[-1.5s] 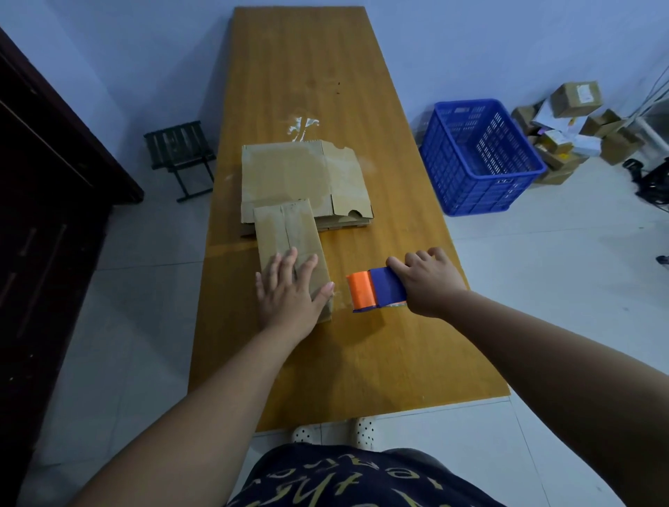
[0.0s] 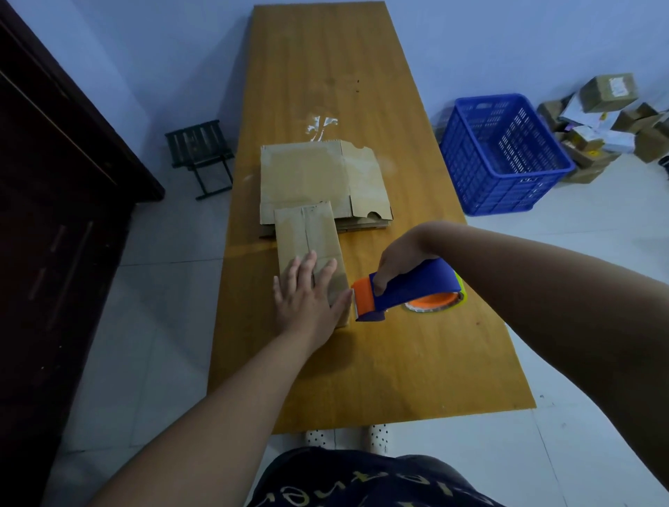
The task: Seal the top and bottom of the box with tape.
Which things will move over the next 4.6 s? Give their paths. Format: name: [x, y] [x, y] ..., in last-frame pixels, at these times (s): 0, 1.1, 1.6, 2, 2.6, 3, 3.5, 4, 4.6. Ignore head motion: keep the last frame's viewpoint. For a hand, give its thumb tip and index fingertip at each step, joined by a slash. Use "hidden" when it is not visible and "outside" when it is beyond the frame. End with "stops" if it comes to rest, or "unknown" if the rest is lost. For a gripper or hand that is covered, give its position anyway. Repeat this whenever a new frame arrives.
blue and orange tape dispenser: [408, 292] [405, 300] [431, 320] [425, 295] [416, 300] stops
left hand: [349, 285]/[332, 254] [351, 285]/[332, 255] [350, 286]/[333, 256] [349, 286]/[332, 256] [354, 293]/[334, 257] [356, 301]/[334, 257] stops
right hand: [376, 299]/[390, 290] [370, 300]/[378, 283] [405, 318]/[416, 301] [393, 294]/[408, 270] [382, 303]/[397, 274] [380, 303]/[392, 274] [378, 301]/[389, 271] [369, 298]/[380, 268] [367, 270]/[374, 243]

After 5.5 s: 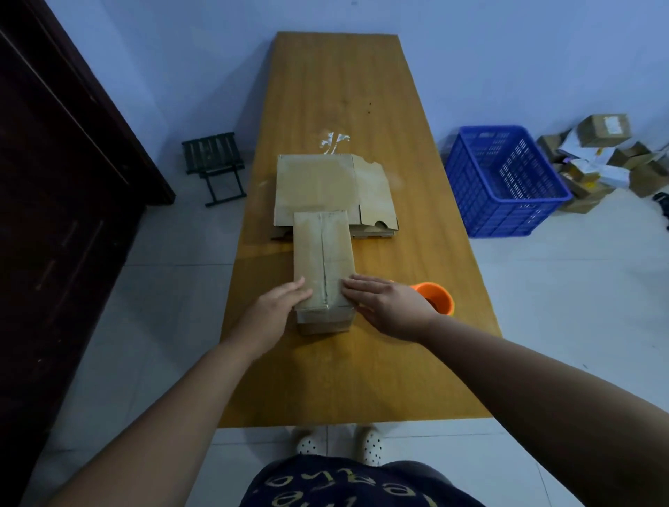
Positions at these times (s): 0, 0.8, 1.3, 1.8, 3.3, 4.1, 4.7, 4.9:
left hand: [288, 301]/[310, 282] [297, 311]/[308, 280] [305, 318]/[307, 287] [303, 325]/[304, 292] [312, 319]/[302, 295] [323, 314]/[322, 273] [316, 312]/[323, 273] [308, 316]/[321, 273]
right hand: [358, 307]/[342, 285] [360, 313]/[343, 290] [355, 313]/[345, 290] [349, 307]/[343, 290] [349, 319]/[344, 294] [345, 319]/[333, 284] [343, 313]/[333, 282] [345, 307]/[331, 275]

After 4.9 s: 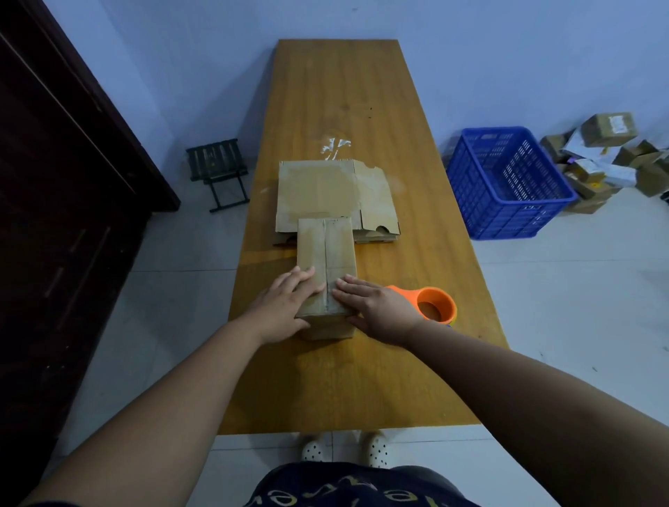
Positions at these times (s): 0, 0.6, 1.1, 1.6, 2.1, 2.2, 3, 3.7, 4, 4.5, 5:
small brown cardboard box: [326, 276] [324, 297] [303, 325] [296, 313] [316, 313] [318, 311] [328, 301] [344, 283] [345, 286] [340, 289] [340, 289]
blue and orange tape dispenser: [422, 304] [422, 304] [422, 304] [411, 311] [412, 308] [413, 307] [415, 308] [417, 259] [390, 274] [367, 281] [366, 282]
left hand: [310, 322]/[323, 279] [301, 345]/[332, 304] [302, 352]/[305, 279] [317, 321]/[271, 273] [334, 312]/[279, 272] [336, 309]/[281, 271] [346, 297]/[291, 265] [340, 294]/[347, 281] [345, 290]/[357, 284] [310, 243]/[330, 261] [306, 271]/[321, 268]
right hand: [347, 313]/[332, 281] [337, 303]/[348, 263] [340, 294]/[323, 272] [414, 306]/[418, 283] [401, 322]/[412, 273] [399, 322]/[403, 279] [394, 316]/[397, 285] [399, 256]/[412, 234] [382, 276]/[368, 257] [350, 286]/[339, 267] [350, 289]/[333, 262]

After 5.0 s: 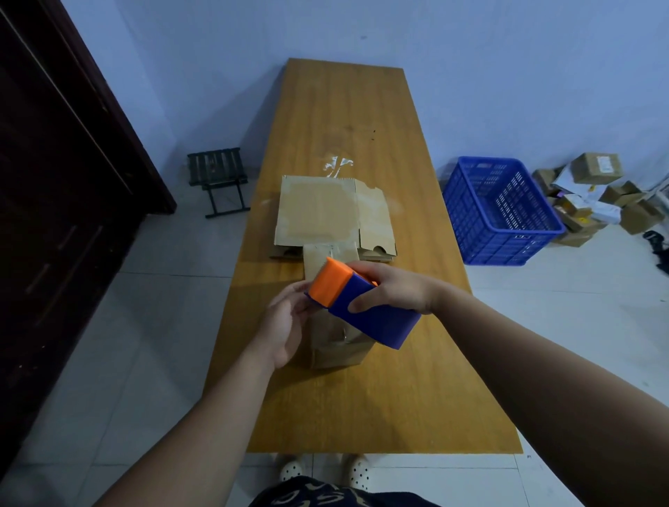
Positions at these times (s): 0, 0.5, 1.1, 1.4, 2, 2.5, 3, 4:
blue and orange tape dispenser: [365, 303] [358, 300] [359, 279] [373, 277] [396, 282] [409, 291] [401, 289] [386, 309]
left hand: [304, 287]/[319, 285] [310, 293]/[312, 292] [306, 292]/[311, 292] [308, 297]/[317, 300] [311, 296]/[320, 303] [318, 303]/[322, 314] [306, 298]/[316, 306] [303, 344]/[310, 355]
right hand: [348, 309]/[332, 280] [345, 304]/[333, 268] [365, 303]/[364, 253] [382, 301]/[382, 265] [403, 306]/[399, 271] [410, 301]/[415, 280] [402, 316]/[400, 282] [386, 318]/[389, 293]

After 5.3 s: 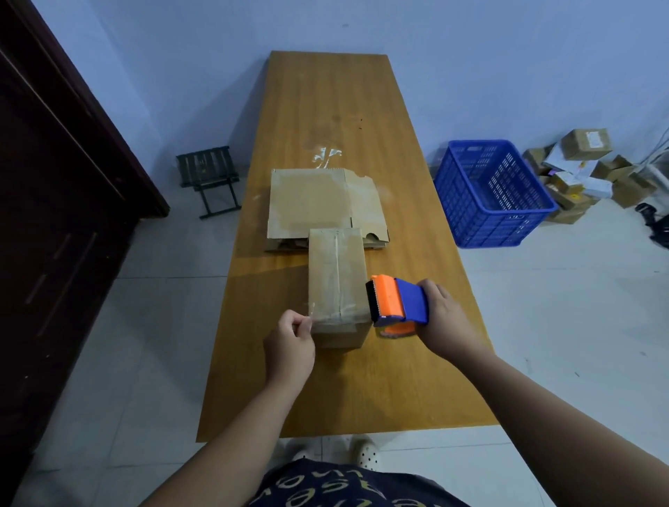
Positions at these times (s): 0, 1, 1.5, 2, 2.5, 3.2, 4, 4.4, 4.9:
small brown cardboard box: [339, 285] [339, 285] [339, 285] [339, 285] [351, 278] [356, 274] stops
blue and orange tape dispenser: [397, 305] [413, 293] [410, 289] [403, 287] [404, 294] [405, 292] [406, 294] stops
left hand: [306, 315]/[310, 323] [303, 322]/[311, 328] [305, 321]/[312, 328] [303, 323]/[314, 329] [306, 319]/[313, 329] [308, 302]/[309, 307] [310, 306]/[309, 318] [314, 299]/[311, 310] [311, 303]/[306, 318]
right hand: [404, 316]/[408, 293] [414, 307]/[415, 281] [413, 302]/[416, 279] [401, 298]/[408, 275] [403, 308]/[410, 281] [407, 305]/[410, 279] [407, 306]/[411, 282] [406, 312]/[413, 289] [402, 313]/[412, 289]

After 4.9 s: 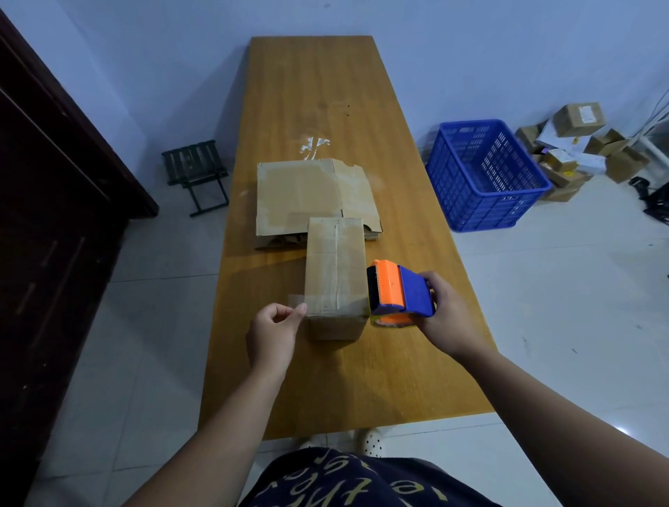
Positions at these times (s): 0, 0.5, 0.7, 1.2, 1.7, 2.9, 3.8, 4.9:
small brown cardboard box: [336, 276] [320, 275] [319, 276] [319, 276] [317, 276] [322, 278] [334, 279] [338, 274]
blue and orange tape dispenser: [399, 293] [396, 295] [395, 295] [384, 295] [379, 296] [386, 297] [396, 311] [388, 310]
left hand: [302, 303]/[298, 319] [295, 303]/[294, 323] [291, 300]/[292, 316] [278, 301]/[282, 311] [277, 305]/[280, 325] [287, 306]/[290, 327] [300, 307]/[301, 325] [352, 293]/[364, 266]
right hand: [396, 307]/[405, 283] [394, 310]/[404, 284] [392, 310]/[402, 284] [382, 308]/[391, 283] [379, 311]/[389, 284] [386, 312]/[396, 285] [399, 325]/[408, 309] [391, 326]/[400, 302]

